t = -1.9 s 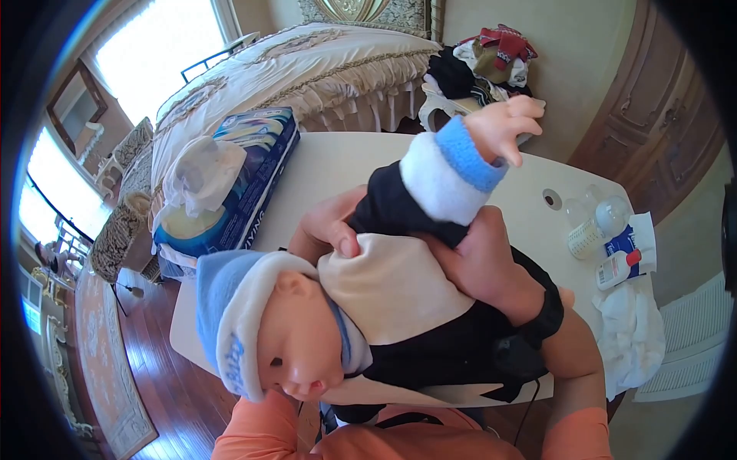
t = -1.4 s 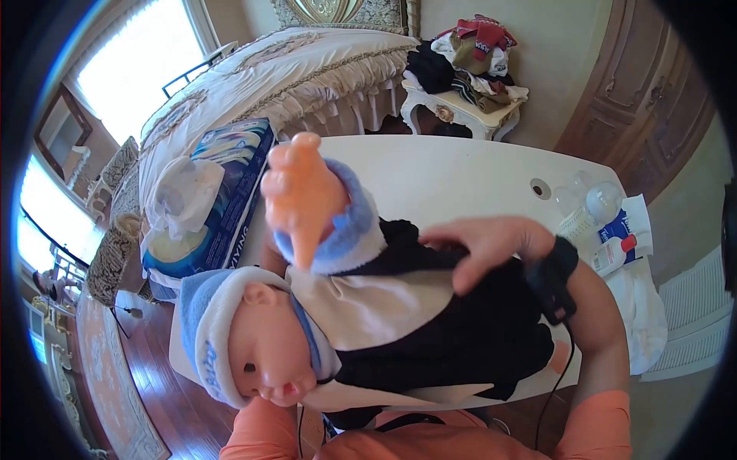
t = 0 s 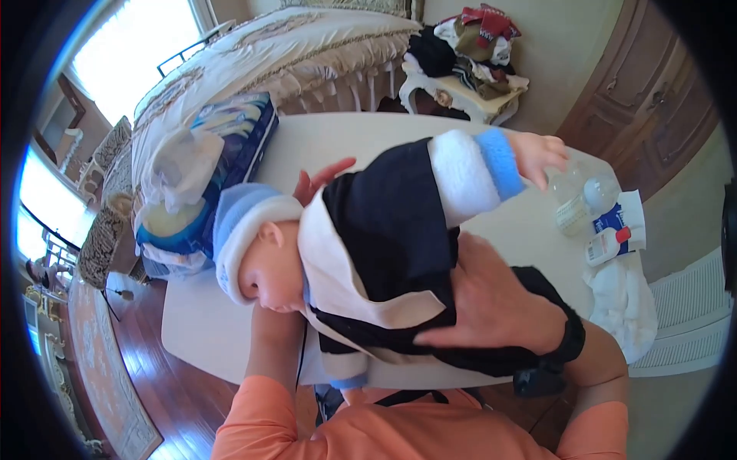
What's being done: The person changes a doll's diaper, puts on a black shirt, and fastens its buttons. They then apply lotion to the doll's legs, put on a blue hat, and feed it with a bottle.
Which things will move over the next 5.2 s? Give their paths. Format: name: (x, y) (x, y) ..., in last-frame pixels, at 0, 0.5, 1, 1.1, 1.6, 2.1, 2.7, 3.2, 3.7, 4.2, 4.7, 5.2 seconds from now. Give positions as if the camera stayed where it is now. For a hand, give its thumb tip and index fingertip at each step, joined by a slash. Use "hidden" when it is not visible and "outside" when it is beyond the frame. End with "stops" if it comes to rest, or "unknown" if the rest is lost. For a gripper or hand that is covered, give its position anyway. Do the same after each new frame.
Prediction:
baby doll in black shirt and blue hat: (397, 287) (382, 298) (395, 288) (393, 290) (385, 297) (404, 286) (414, 294) (419, 292) (431, 312) (431, 305) (428, 309) (427, 309)
left hand: (442, 159)/(485, 148) (312, 178)/(355, 174) (377, 208)/(407, 215) (355, 200)/(397, 203) (358, 228)/(407, 234) (605, 255)/(621, 201) (590, 193)/(598, 156) (334, 180)/(374, 170) (363, 248)/(394, 278) (364, 244)/(392, 274) (369, 250)/(393, 275) (365, 267)/(387, 266)
right hand: (436, 314)/(435, 249) (378, 286)/(365, 213) (404, 317)/(360, 287) (406, 310)/(364, 278) (414, 326)/(357, 322) (474, 273)/(453, 207) (453, 237)/(446, 196) (441, 186)/(423, 195) (422, 267)/(401, 286) (416, 230)/(398, 254) (420, 269)/(402, 283) (420, 205)/(400, 219)

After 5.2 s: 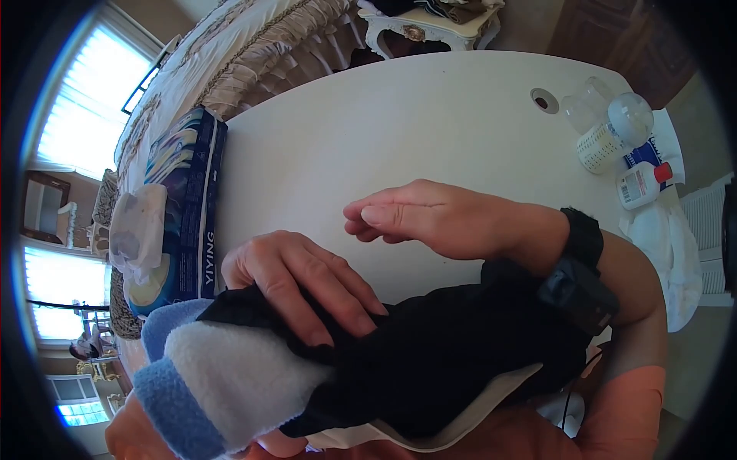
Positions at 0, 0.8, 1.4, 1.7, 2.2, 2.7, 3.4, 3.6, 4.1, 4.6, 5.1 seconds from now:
baby doll in black shirt and blue hat: (391, 374) (391, 371) (386, 363) (385, 368) (383, 361) (384, 358) (380, 358) (378, 361) stops
left hand: (286, 352)/(310, 350) (280, 340)/(305, 336) (270, 338)/(302, 331) (272, 331)/(303, 324) (265, 324)/(301, 314) (269, 321)/(302, 303) (270, 322)/(300, 302) (270, 324)/(302, 303) (270, 314)/(304, 288) (269, 325)/(303, 311) (271, 326)/(301, 309)
right hand: (368, 210)/(356, 224) (370, 248)/(355, 253) (377, 290)/(363, 296) (381, 310)/(362, 295) (371, 259)/(352, 277) (373, 263)/(360, 270) (370, 238)/(360, 257) (386, 293)/(369, 291) (373, 253)/(364, 275) (382, 302)/(371, 296) (372, 245)/(365, 266)

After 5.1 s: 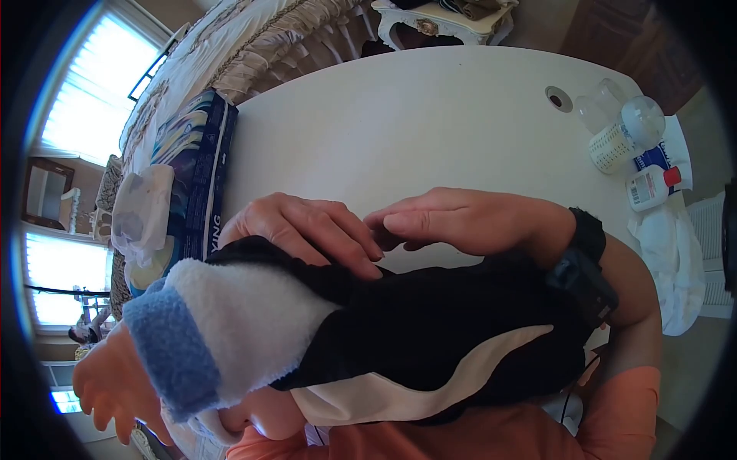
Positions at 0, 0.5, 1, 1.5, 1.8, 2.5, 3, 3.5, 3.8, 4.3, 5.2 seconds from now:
right hand: (393, 228)/(382, 252) (401, 275)/(382, 272) (396, 270)/(382, 271) (387, 231)/(374, 254) (393, 254)/(381, 268) (393, 253)/(375, 259) (390, 219)/(379, 243) (401, 279)/(382, 272) (392, 235)/(373, 240) (401, 276)/(381, 275) (390, 255)/(380, 264)

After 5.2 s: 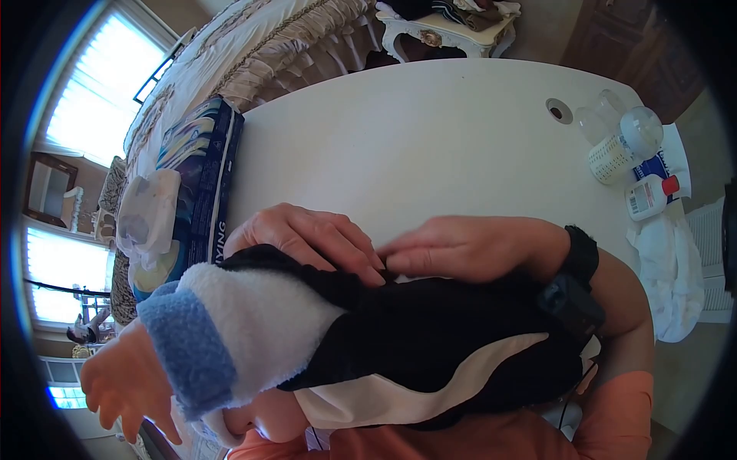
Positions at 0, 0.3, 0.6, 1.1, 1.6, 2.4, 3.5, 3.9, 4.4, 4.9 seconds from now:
right hand: (394, 265)/(383, 273) (400, 287)/(387, 286) (398, 275)/(385, 279) (403, 300)/(388, 299) (391, 265)/(384, 279) (398, 275)/(383, 275) (402, 296)/(395, 300) (406, 296)/(387, 293) (403, 294)/(385, 292) (394, 266)/(391, 279)

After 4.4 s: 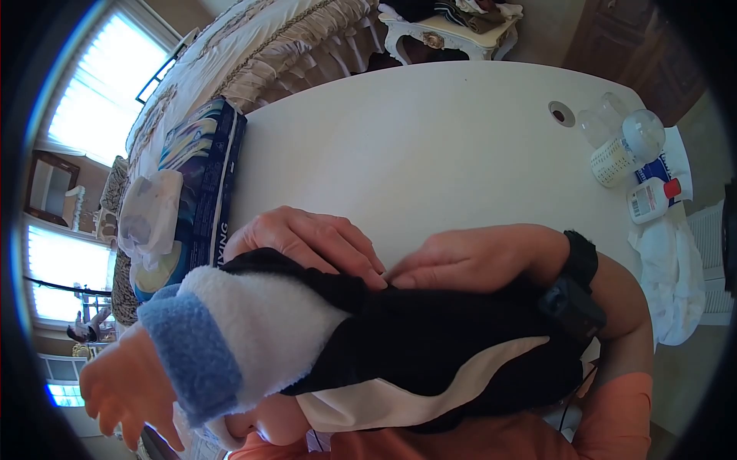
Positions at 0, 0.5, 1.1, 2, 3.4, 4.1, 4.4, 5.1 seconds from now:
left hand: (290, 314)/(332, 295) (289, 315)/(333, 295) (290, 314)/(335, 293) (293, 315)/(335, 292) (292, 316)/(338, 285) (295, 313)/(338, 284) (294, 315)/(341, 279) (294, 308)/(341, 276)
right hand: (406, 297)/(388, 294) (397, 269)/(393, 282) (400, 282)/(393, 284) (407, 302)/(397, 298) (401, 266)/(387, 272) (410, 290)/(398, 293) stops

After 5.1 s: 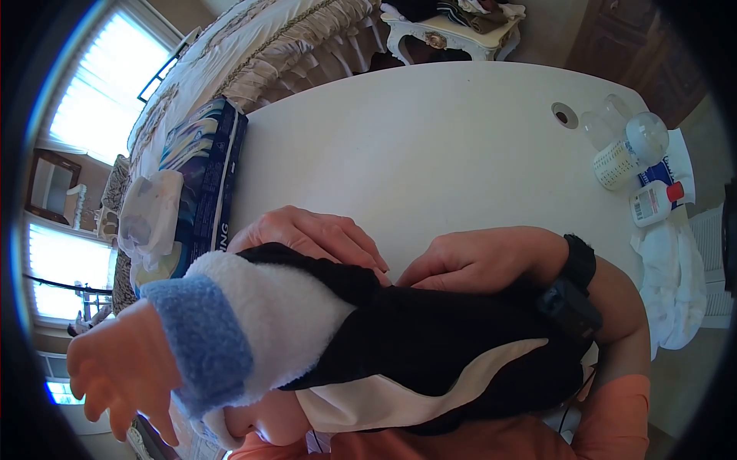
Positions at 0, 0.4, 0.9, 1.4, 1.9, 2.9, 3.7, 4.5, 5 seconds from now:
baby doll in black shirt and blue hat: (391, 359) (393, 357) (397, 354) (394, 368) (402, 349) (385, 304) (411, 270) (414, 262) (420, 294)
left hand: (294, 313)/(342, 281) (275, 320)/(321, 285) (254, 346)/(278, 310) (242, 366)/(231, 326) (249, 296)/(247, 262) (289, 236)/(302, 210) (254, 218)/(264, 196) (258, 382)/(255, 354) (367, 325)/(342, 270)
right hand: (413, 289)/(401, 299) (413, 289)/(401, 299) (418, 284)/(400, 290) (431, 286)/(419, 286) (471, 332)/(444, 272) (492, 268)/(496, 253) (507, 214)/(528, 226) (514, 217)/(512, 195) (519, 251)/(492, 232)

